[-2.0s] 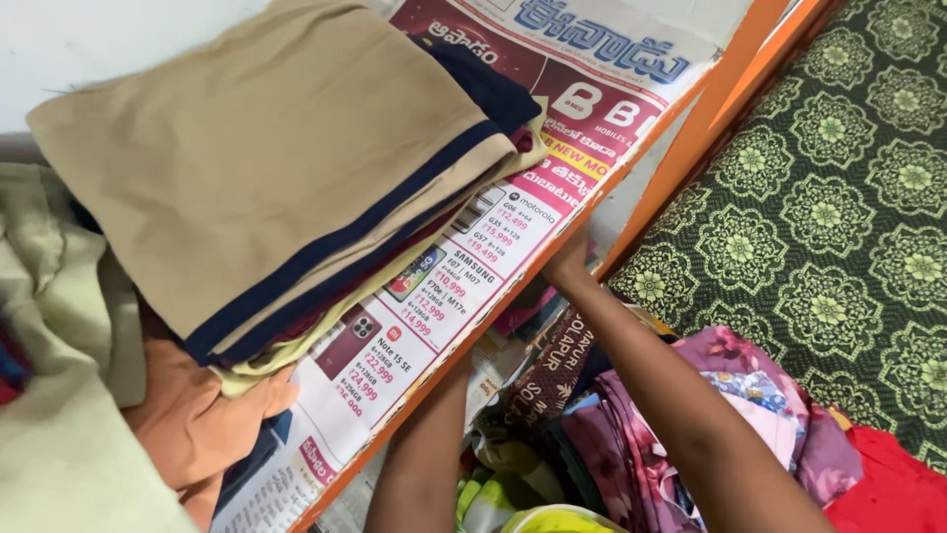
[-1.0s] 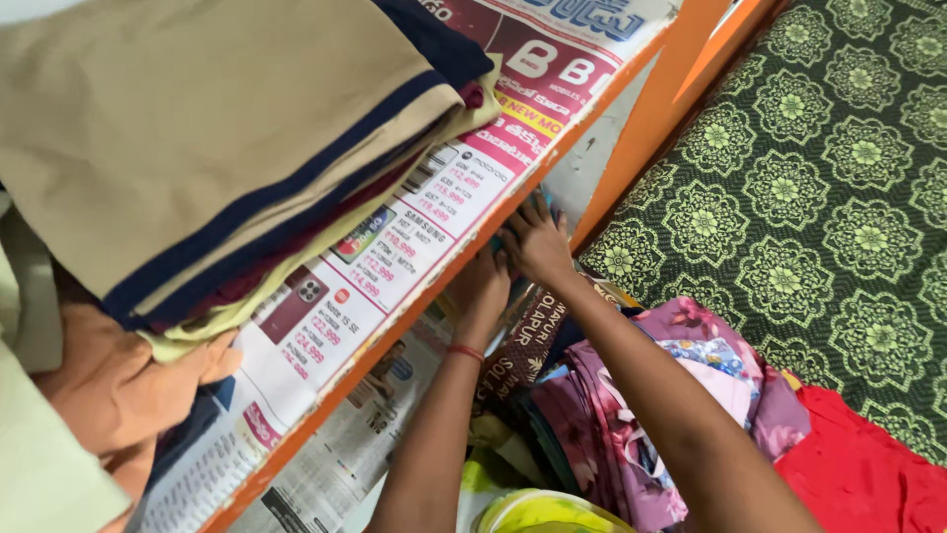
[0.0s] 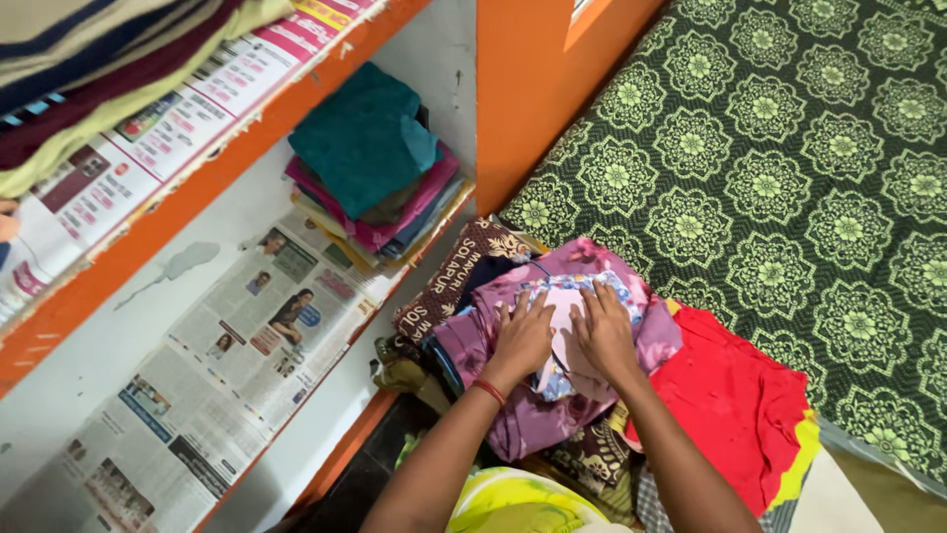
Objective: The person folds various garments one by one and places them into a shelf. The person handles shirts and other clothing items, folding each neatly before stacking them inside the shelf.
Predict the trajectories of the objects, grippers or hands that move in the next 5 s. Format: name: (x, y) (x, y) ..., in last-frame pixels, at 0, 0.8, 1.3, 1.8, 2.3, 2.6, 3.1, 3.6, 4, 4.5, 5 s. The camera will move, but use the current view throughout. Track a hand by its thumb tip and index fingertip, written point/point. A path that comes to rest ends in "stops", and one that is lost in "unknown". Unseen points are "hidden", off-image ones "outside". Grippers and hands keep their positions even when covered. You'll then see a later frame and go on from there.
blue cartoon-print garment: (570, 292) (570, 292) (570, 292) (570, 292) (606, 310) (595, 304) (667, 253) (478, 264) (428, 243) hidden hidden
light pink camisole: (570, 329) (592, 320) (590, 310) (633, 284) (517, 323) (509, 321) (562, 318) (566, 342) stops
left hand: (554, 332)/(552, 307) (569, 358)/(539, 315) (566, 348)/(538, 319) (555, 342)/(539, 345) (518, 342)/(503, 318) (508, 349)/(471, 322) (537, 339)/(509, 312) (436, 277)/(467, 270) (410, 264)/(412, 251) (346, 173)/(347, 165) (365, 144)/(363, 134)
right hand: (574, 313)/(585, 289) (596, 341)/(603, 313) (592, 383)/(593, 324) (658, 310)/(655, 292) (576, 397)/(574, 333) (604, 363)/(593, 330) (676, 269)/(683, 249) (517, 304)/(487, 285) (468, 227)/(470, 186) (418, 130)/(431, 110) (406, 109)/(411, 105)

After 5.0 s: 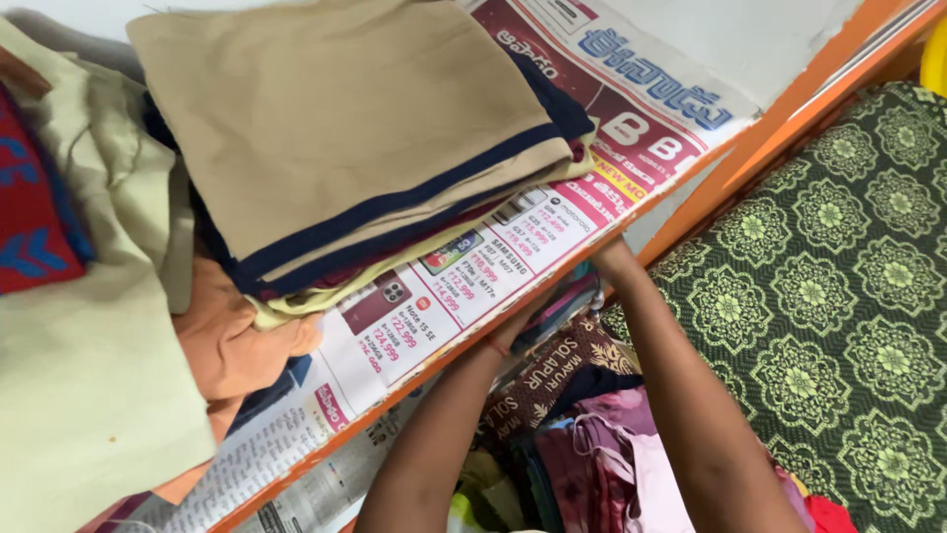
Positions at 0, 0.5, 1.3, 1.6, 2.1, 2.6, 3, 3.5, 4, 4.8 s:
blue cartoon-print garment: hidden hidden hidden hidden hidden hidden hidden (577, 299) (572, 328) (572, 328)
left hand: (534, 265)/(528, 248) (485, 270)/(479, 253) (483, 265)/(470, 245) (578, 257)/(554, 236) (574, 265)/(550, 242) (561, 284)/(535, 258) (562, 299)/(536, 269) (583, 337)/(546, 280) outside/(662, 466) outside
right hand: (570, 225)/(569, 217) (594, 274)/(584, 244) (570, 224)/(576, 204) (577, 226)/(583, 211) (575, 237)/(582, 216) (548, 257)/(555, 238) (545, 263)/(551, 240) (593, 265)/(592, 247) (685, 487)/(681, 454) outside

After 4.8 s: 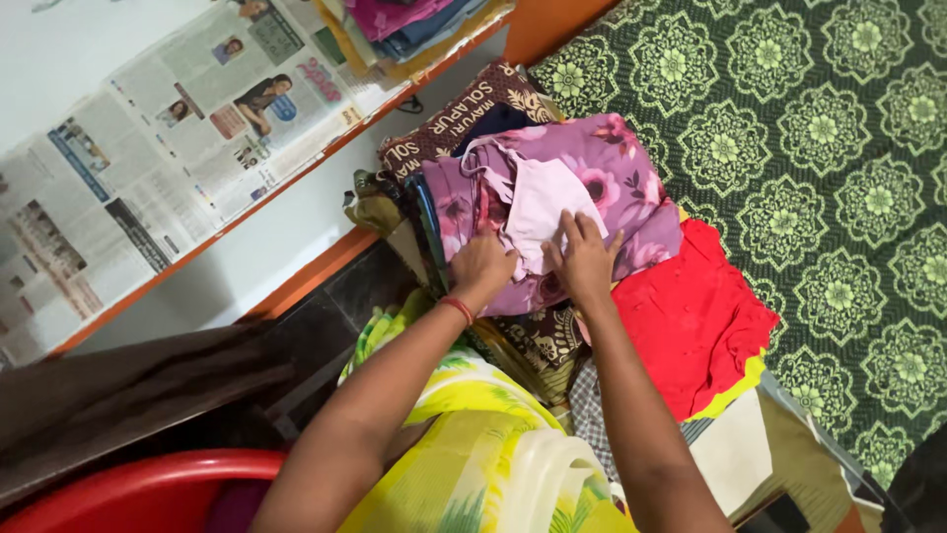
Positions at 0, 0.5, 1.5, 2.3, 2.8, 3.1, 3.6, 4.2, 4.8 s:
light pink camisole: (545, 204) (551, 208) (576, 216) (527, 2) hidden hidden hidden outside hidden
left hand: (518, 250)/(485, 233) (518, 258)/(505, 261) (549, 233)/(552, 209) (465, 4)/(484, 3) outside outside outside (504, 124)/(489, 76) (516, 266)/(523, 225)
right hand: (547, 247)/(567, 215) (529, 259)/(536, 251) (597, 236)/(612, 207) outside outside outside outside (517, 56)/(528, 22) (532, 252)/(553, 230)

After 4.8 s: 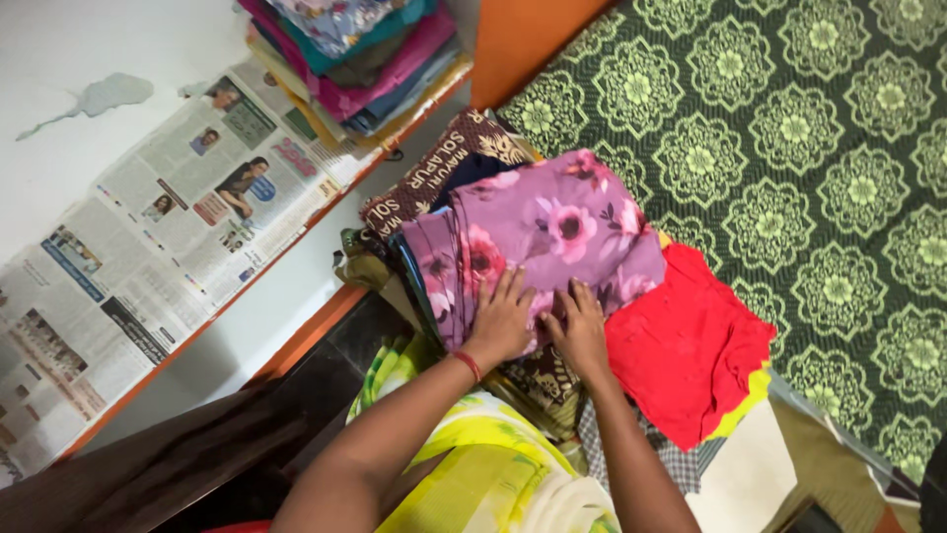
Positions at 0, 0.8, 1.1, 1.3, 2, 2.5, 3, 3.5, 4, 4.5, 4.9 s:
red garment: (690, 343) (766, 296) (770, 306) (779, 312) (841, 331) (875, 315) (775, 301) (752, 301) (758, 301) (742, 306) (731, 301)
left hand: (530, 332)/(530, 289) (626, 328)/(622, 299) (630, 306)/(612, 295) (654, 306)/(640, 303) (665, 303)/(649, 313) (623, 273)/(630, 290) (658, 313)/(660, 290) (665, 348)/(670, 323) (662, 344)/(679, 306) (647, 325)/(666, 279) (643, 322)/(657, 279)
right hand: (544, 316)/(561, 290) (657, 357)/(687, 326) (658, 359)/(687, 334) (648, 368)/(686, 338) (822, 368)/(798, 342) (714, 358)/(734, 321) (725, 353)/(770, 353) (765, 333)/(772, 332) (755, 329)/(776, 325) (734, 287)/(740, 278) (719, 274)/(728, 271)

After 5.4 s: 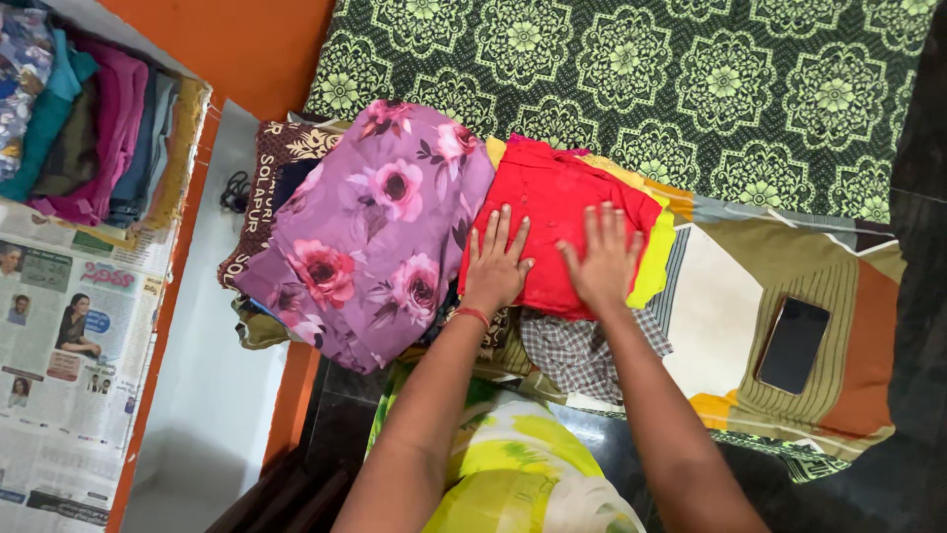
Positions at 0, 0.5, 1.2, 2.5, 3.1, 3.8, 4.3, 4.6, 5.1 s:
red garment: (556, 227) (555, 250) (616, 256) (470, 368) (400, 407) (572, 360) (436, 351) (402, 320) (428, 357)
left hand: (533, 260)/(526, 217) (498, 274)/(454, 244) (604, 281)/(596, 251) (392, 400)/(377, 397) (294, 515)/(295, 478) (468, 438)/(448, 412) (316, 479)/(297, 453) (258, 430)/(244, 404) (392, 455)/(399, 433)
right hand: (558, 243)/(585, 207) (587, 286)/(612, 255) (606, 321)/(643, 289) (545, 356)/(518, 326) (486, 413)/(455, 381) (684, 387)/(666, 346) (515, 376)/(480, 341) (440, 302)/(407, 280) (533, 359)/(495, 352)

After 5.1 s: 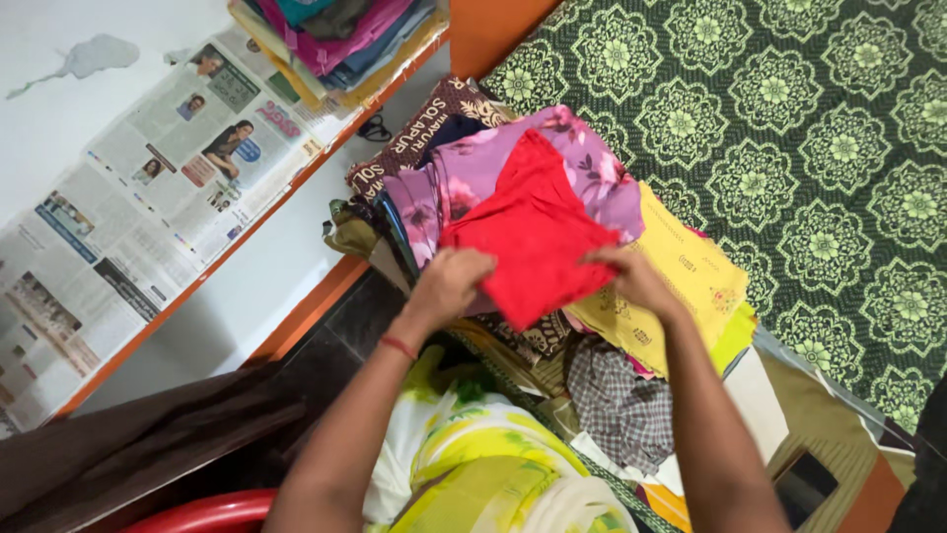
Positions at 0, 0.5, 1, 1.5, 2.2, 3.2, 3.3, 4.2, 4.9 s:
red garment: (530, 234) (566, 149) (510, 181) (551, 160) stops
yellow printed garment: (673, 281) (673, 281) (673, 281) (673, 281) (700, 232) (713, 245) (715, 255) stops
dark navy garment: hidden hidden hidden hidden hidden hidden hidden (546, 255) (533, 276)
left hand: (473, 282)/(494, 263) (486, 120)/(504, 91) (447, 242)/(460, 228) (602, 294)/(629, 273) (643, 243)/(647, 228) (562, 258)/(582, 198) (564, 265)/(578, 201) (541, 228)/(558, 177) (539, 248)/(556, 184)
right hand: (606, 285)/(580, 262) (652, 149)/(633, 119) (548, 288)/(545, 252) (631, 327)/(666, 276) (688, 272)/(688, 255) (650, 308)/(690, 265) (622, 299)/(659, 247) (557, 271)/(581, 259) (545, 289)/(547, 291)

